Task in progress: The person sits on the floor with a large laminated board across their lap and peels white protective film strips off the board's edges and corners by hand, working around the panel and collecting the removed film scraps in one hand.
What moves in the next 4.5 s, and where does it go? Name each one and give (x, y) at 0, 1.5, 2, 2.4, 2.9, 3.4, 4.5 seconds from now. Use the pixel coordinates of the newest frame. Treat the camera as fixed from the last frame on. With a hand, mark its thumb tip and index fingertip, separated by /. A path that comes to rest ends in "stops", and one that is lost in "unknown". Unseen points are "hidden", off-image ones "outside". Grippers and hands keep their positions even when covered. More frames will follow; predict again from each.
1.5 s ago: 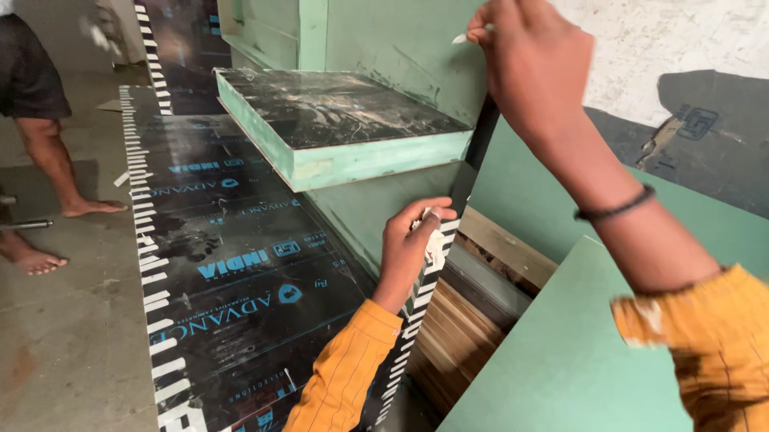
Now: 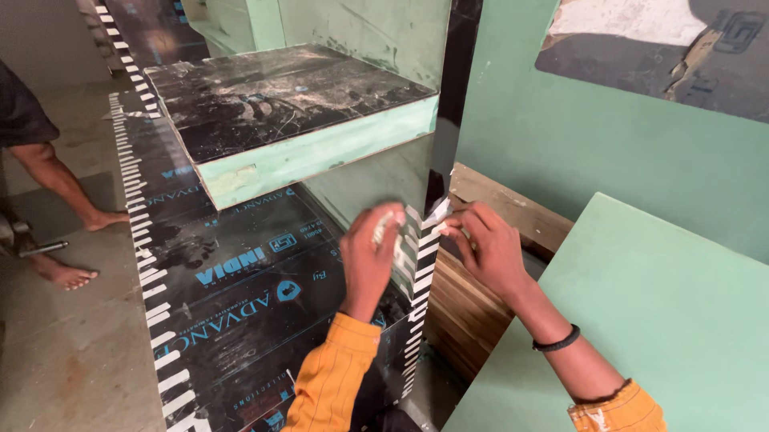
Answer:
crumpled wad of white tape and film scraps: (387, 235) (423, 249) (432, 272) (412, 258) (416, 262) (445, 280) (424, 307)
left hand: (403, 222)/(406, 205) (423, 241)/(418, 240) (436, 258)/(435, 251) (405, 252)/(412, 226) (410, 257)/(410, 250) (447, 269)/(445, 260) (434, 297)/(426, 287)
right hand: (449, 230)/(451, 226) (446, 225)/(438, 237) (448, 230)/(442, 246) (445, 254)/(438, 274) (446, 262)/(436, 278) (443, 245)/(444, 258) (452, 269)/(439, 279)

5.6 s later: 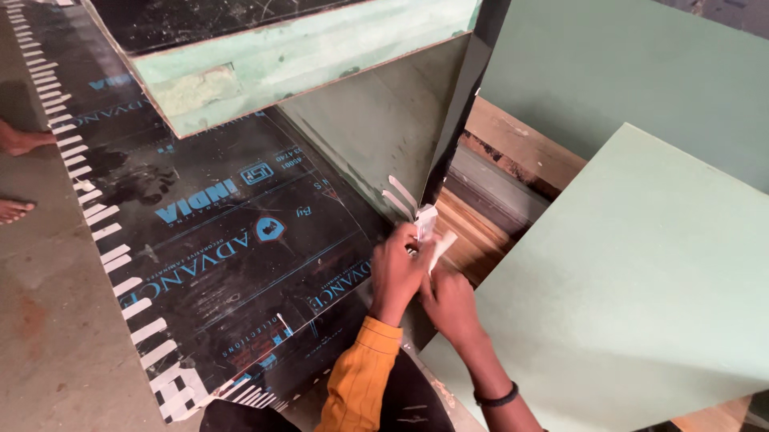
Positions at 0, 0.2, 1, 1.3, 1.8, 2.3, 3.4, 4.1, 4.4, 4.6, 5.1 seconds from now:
crumpled wad of white tape and film scraps: (416, 247) (396, 231) (402, 225) (430, 270) (427, 268) (411, 261) (438, 383) (422, 379) (435, 402) outside outside
left hand: (433, 238)/(419, 233) (409, 223)/(399, 199) (395, 205)/(391, 202) (436, 264)/(430, 256) (427, 255)/(424, 251) (391, 242)/(394, 242) (428, 367)/(424, 364) (413, 340)/(415, 341) (434, 362)/(438, 370) (441, 387)/(439, 393) (435, 408)/(426, 414)
right hand: (420, 272)/(428, 279) (438, 263)/(433, 264) (435, 248)/(424, 252) (434, 223)/(419, 233) (443, 225)/(436, 246) (446, 246)/(428, 253) (417, 272)/(414, 281) (435, 364)/(435, 364) (443, 393)/(449, 394) (455, 420)/(461, 422) (389, 342)/(397, 325)

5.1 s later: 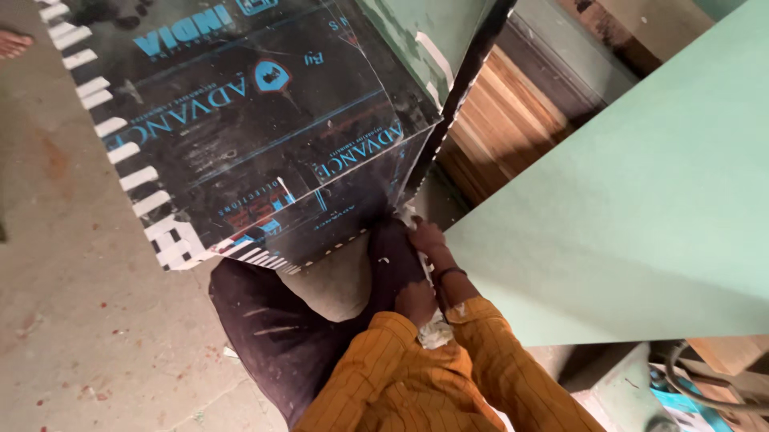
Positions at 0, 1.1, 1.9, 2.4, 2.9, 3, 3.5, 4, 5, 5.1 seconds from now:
crumpled wad of white tape and film scraps: (435, 330) (403, 297) (338, 341) (343, 319) (352, 273) (362, 269) (373, 283) (360, 273) (382, 256) (381, 258)
left hand: (439, 290)/(429, 293) (386, 281)/(384, 274) (328, 316)/(331, 304) (350, 293)/(348, 296) (351, 246)/(349, 248) (360, 247)/(358, 239) (379, 263)/(380, 253) (363, 249)/(362, 255) (387, 233)/(385, 237) (385, 236)/(383, 241)
right hand: (402, 224)/(412, 209) (435, 288)/(433, 297) (390, 218)/(400, 214) (425, 203)/(430, 203) (424, 210)/(427, 208) (411, 224)/(416, 225) (421, 212)/(421, 206) (416, 185)/(417, 181) (417, 203)/(420, 198) (416, 198)/(420, 192)

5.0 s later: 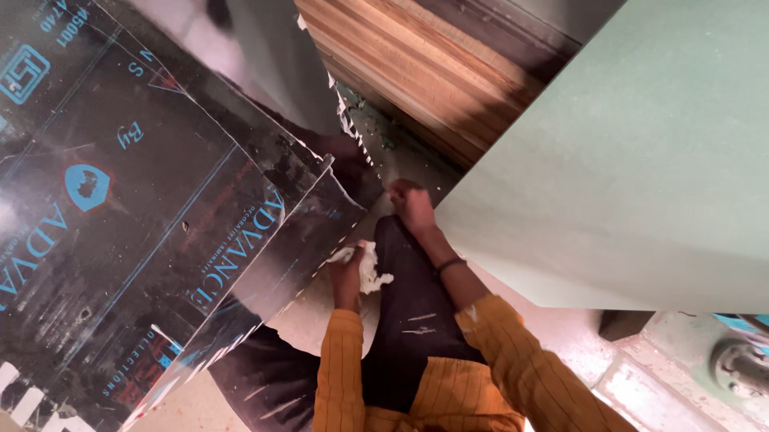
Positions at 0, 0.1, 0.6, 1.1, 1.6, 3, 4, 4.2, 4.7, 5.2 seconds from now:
crumpled wad of white tape and film scraps: (368, 268) (367, 271) (366, 288) (366, 275) (366, 272) (363, 264) (358, 280) (360, 279) (361, 282) (370, 273)
left hand: (364, 240)/(365, 243) (362, 246)/(364, 249) (361, 263)/(363, 266) (363, 250)/(354, 238) (360, 245)/(361, 243) (359, 236)/(352, 230) (355, 254)/(355, 254) (358, 253)/(361, 255) (360, 256)/(356, 252) (361, 250)/(361, 241)
right hand: (387, 193)/(389, 185) (383, 187)/(386, 178) (375, 180)/(375, 170) (383, 183)/(385, 179) (378, 186)/(381, 175) (379, 198)/(381, 195) (384, 166)/(390, 158) (392, 170)/(401, 162) (385, 192)/(390, 183) (378, 248)/(377, 243)

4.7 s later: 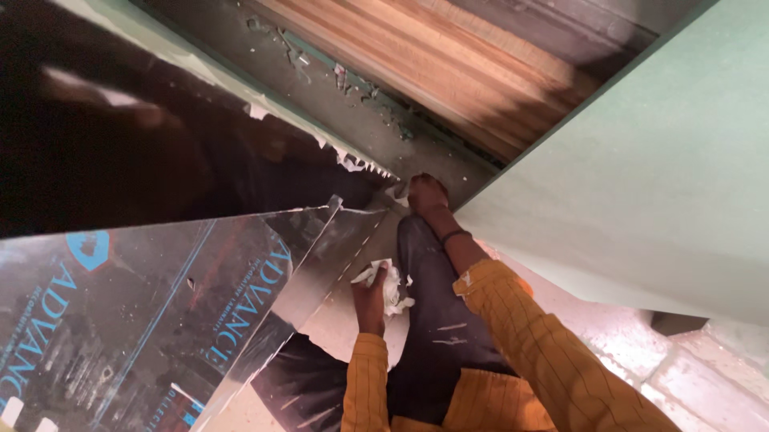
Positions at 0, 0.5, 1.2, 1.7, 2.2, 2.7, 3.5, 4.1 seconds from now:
crumpled wad of white tape and film scraps: (388, 288) (396, 280) (404, 310) (406, 300) (408, 291) (401, 257) (410, 279) (410, 285)
left hand: (385, 262)/(381, 256) (385, 257)/(385, 245) (395, 283)/(401, 280) (396, 278)/(396, 266) (416, 269)/(410, 269) (412, 237)/(403, 241) (405, 252)/(412, 251) (404, 258)/(412, 256)
right hand: (407, 187)/(412, 176) (403, 254)/(401, 249) (396, 185)/(397, 174) (403, 178)/(403, 168) (400, 179)/(402, 172) (422, 135)/(417, 137) (405, 174)/(405, 164) (414, 145)/(412, 142)

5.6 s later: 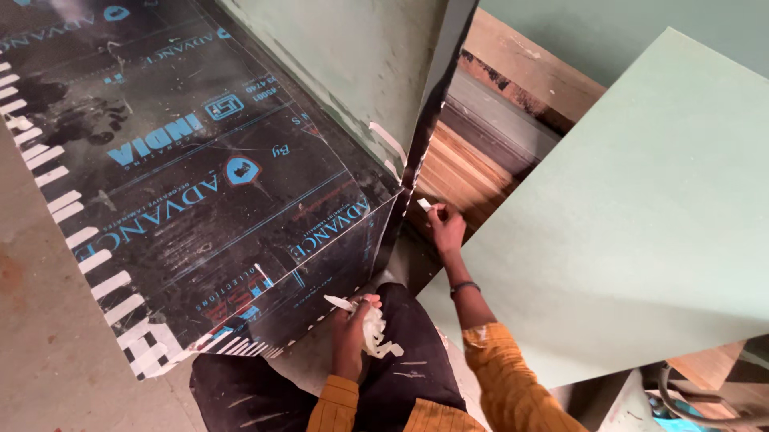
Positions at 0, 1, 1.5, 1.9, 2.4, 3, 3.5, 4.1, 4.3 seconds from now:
crumpled wad of white tape and film scraps: (373, 330) (367, 313) (370, 313) (366, 314) (395, 291) (392, 290) (390, 291) (378, 279) (379, 286)
left hand: (368, 298)/(376, 295) (359, 286)/(365, 282) (365, 283)/(372, 281) (359, 279)/(365, 291) (392, 259)/(387, 239) (387, 253)/(393, 267) (387, 258)/(392, 272) (369, 244)/(375, 249) (373, 253)/(377, 257)
right hand: (428, 209)/(428, 210) (411, 211)/(414, 209) (407, 216)/(407, 213) (410, 211)/(412, 209) (408, 239)/(408, 238) (409, 198)/(413, 192) (421, 185)/(420, 184) (415, 212)/(417, 207) (407, 207)/(411, 201)

